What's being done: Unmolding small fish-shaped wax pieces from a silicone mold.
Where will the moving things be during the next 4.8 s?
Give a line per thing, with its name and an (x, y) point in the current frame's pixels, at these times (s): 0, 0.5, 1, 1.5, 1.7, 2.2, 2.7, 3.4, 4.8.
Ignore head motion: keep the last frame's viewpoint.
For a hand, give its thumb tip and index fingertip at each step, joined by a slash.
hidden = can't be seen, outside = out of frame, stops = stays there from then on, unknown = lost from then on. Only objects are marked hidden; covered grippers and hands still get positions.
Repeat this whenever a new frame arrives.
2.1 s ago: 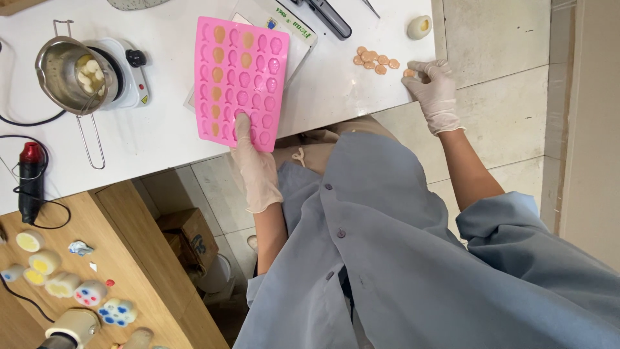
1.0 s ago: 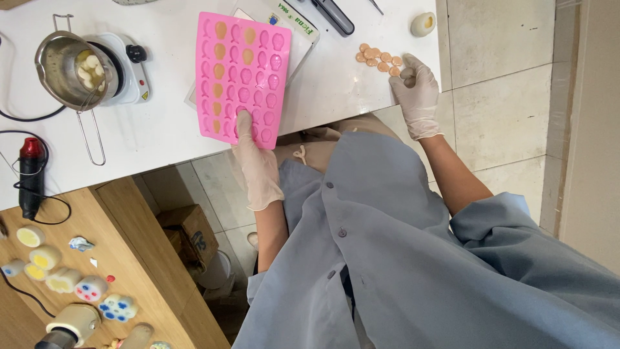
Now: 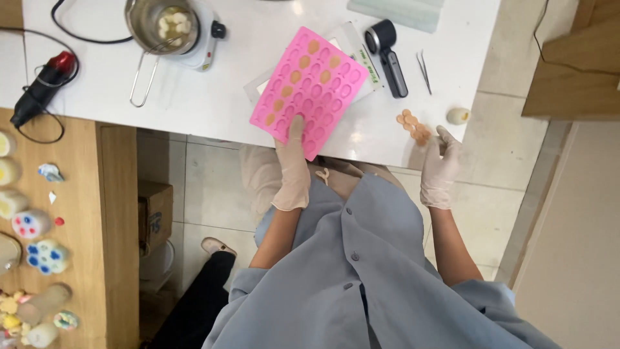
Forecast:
pink silicone mold: (309, 91) (294, 95) (292, 94) (300, 88) (291, 92) (278, 101) (269, 106) (299, 90) (302, 78)
small tan wax fish: (335, 61) (316, 66) (323, 70) (340, 86) (324, 113) (289, 140) (264, 144) (268, 102) (271, 95)
small tan wax fish: (325, 77) (309, 80) (311, 82) (322, 85) (310, 106) (283, 126) (263, 128) (280, 96) (282, 86)
left hand: (299, 119)/(290, 110) (290, 125)/(283, 113) (283, 128)/(264, 119) (255, 105)/(225, 99) (308, 138)/(298, 142) (284, 151)/(281, 142) (259, 151)/(258, 152) (261, 97)/(257, 94) (265, 91)/(262, 92)
right hand: (432, 141)/(439, 130) (360, 89)/(363, 76) (334, 55)/(332, 55) (354, 73)/(347, 76) (338, 109)/(336, 114) (339, 65)/(340, 59) (290, 52)/(299, 54) (308, 68)/(307, 63) (273, 109)/(267, 79)

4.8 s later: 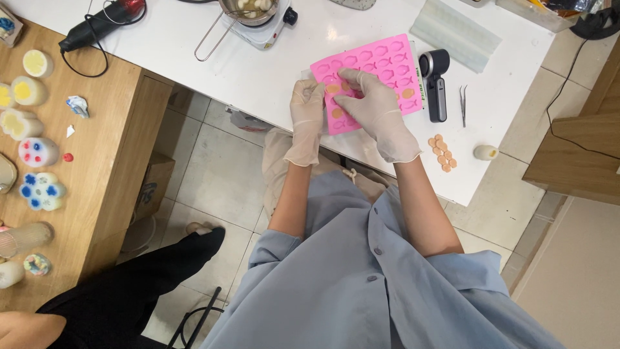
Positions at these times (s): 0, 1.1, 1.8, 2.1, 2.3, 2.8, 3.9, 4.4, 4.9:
small tan wax fish: (332, 89) (333, 88) (333, 85) (333, 86) (334, 86) (336, 78) (336, 79) (359, 89) (388, 98)
small tan wax fish: (346, 85) (346, 85) (346, 84) (346, 85) (345, 86) hidden hidden hidden (336, 96)
left hand: (323, 85)/(319, 85) (321, 86)/(318, 85) (321, 85)/(318, 84) (321, 84)/(318, 82) (321, 85)/(318, 83) (321, 89)/(318, 86) (317, 91)/(309, 82) (341, 86)/(357, 95) (365, 99)/(372, 100)
right hand: (338, 100)/(342, 72) (339, 98)/(347, 73) (337, 97)/(345, 72) (331, 93)/(340, 73) (332, 94)/(342, 75) (346, 76)/(348, 70) (332, 89)/(341, 74) (354, 99)/(366, 81) (377, 110)/(395, 87)

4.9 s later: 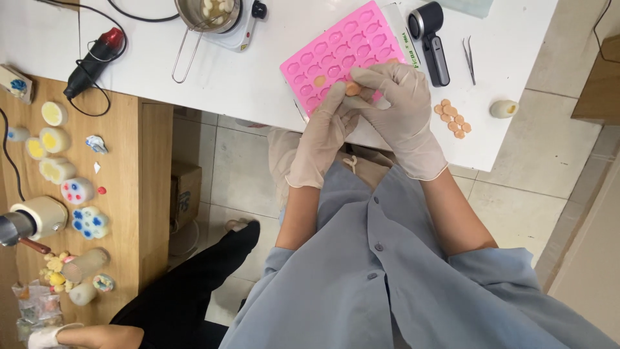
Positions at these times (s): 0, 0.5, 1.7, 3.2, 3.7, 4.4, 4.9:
pink silicone mold: (343, 62) (343, 62) (343, 62) (343, 62) (343, 62) (337, 70) (330, 68)
small tan wax fish: (352, 88) (412, 119) (459, 125) (453, 121) stops
left hand: (338, 88)/(348, 85) (382, 109)/(394, 108) (391, 126)/(400, 125) (389, 132)/(398, 127) (287, 124)/(296, 121) (297, 85)/(295, 83) (298, 85)/(284, 85)
right hand: (349, 99)/(357, 74) (402, 122)/(418, 111) (453, 129)/(465, 123) (520, 121)/(515, 124) (457, 91)/(449, 93) (327, 62)/(326, 55) (310, 78)/(307, 71)

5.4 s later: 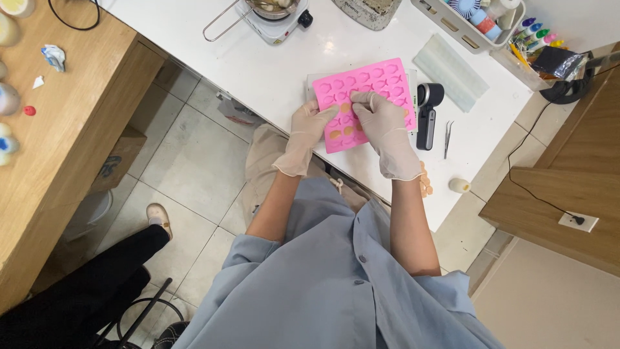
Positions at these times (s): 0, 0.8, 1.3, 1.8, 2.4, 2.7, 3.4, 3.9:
small tan wax fish: (345, 107) (348, 106) (347, 108) (345, 109) (340, 105) (351, 107) (367, 133) (371, 135)
left hand: (334, 108)/(333, 101) (336, 106)/(334, 107) (348, 102)/(341, 98) (343, 98)/(334, 85) (339, 92)/(333, 81) (341, 108)/(346, 97) (355, 141)/(360, 135) (367, 133)/(364, 128)
right hand: (356, 105)/(354, 98) (358, 106)/(357, 95) (358, 104)/(356, 95) (359, 104)/(355, 95) (369, 103)/(367, 91) (414, 129)/(408, 128) (390, 141)/(384, 136) (387, 138)/(381, 132)

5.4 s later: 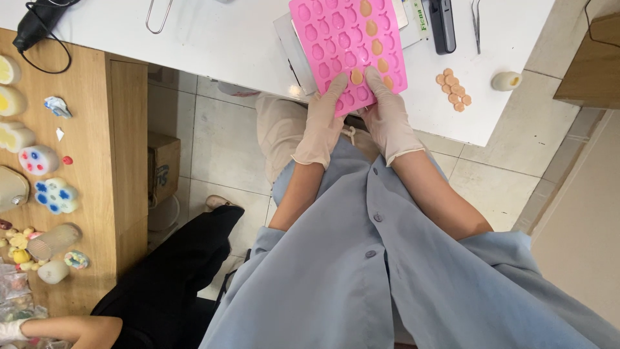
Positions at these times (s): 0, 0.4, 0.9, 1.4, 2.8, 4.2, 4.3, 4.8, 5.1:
small tan wax fish: (356, 77) (356, 76) (356, 72) (341, 80) (481, 126) (472, 111) (471, 110) stops
left hand: (341, 77)/(343, 68) (341, 77)/(344, 67) (340, 75)/(342, 65) (324, 71)/(336, 62) (323, 75)/(336, 66) (326, 80)/(335, 74) stops
right hand: (372, 70)/(367, 66) (372, 74)/(369, 71) (352, 93)/(375, 55) (347, 96)/(362, 64) (484, 125)/(480, 124) (462, 116)/(473, 109) (460, 116)/(471, 108) (460, 113)/(471, 105) (465, 110)/(475, 105)

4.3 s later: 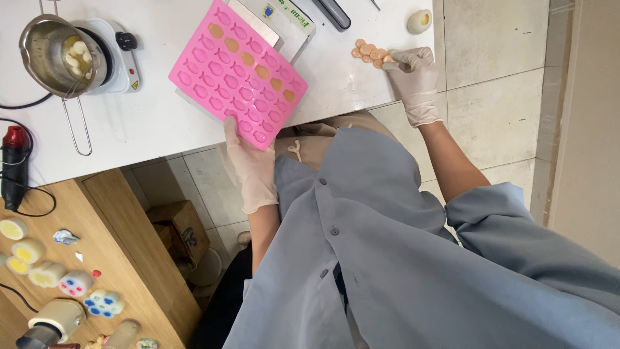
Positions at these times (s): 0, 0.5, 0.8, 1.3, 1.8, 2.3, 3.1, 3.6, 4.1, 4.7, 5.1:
pink silicone mold: (239, 74) (239, 74) (238, 74) (233, 77) (233, 91) (223, 85) (231, 68) (232, 66) stops
small tan wax fish: (387, 59) (386, 57) (386, 55) (367, 60) stops
left hand: (228, 119)/(239, 104) (228, 119)/(240, 103) (228, 118)/(239, 102) (226, 119)/(239, 101) (218, 131)/(236, 109) (236, 131)/(238, 114) (264, 100)/(265, 96) (263, 98)/(260, 91) (262, 97)/(257, 90) (263, 93)/(257, 89) (264, 92)/(259, 87)
right hand: (385, 67)/(392, 53) (383, 65)/(390, 51) (385, 61)/(393, 49) (414, 45)/(413, 41) (305, 69)/(300, 64) (271, 90)/(275, 94) (279, 82)/(281, 95) (282, 77)/(283, 83) stops

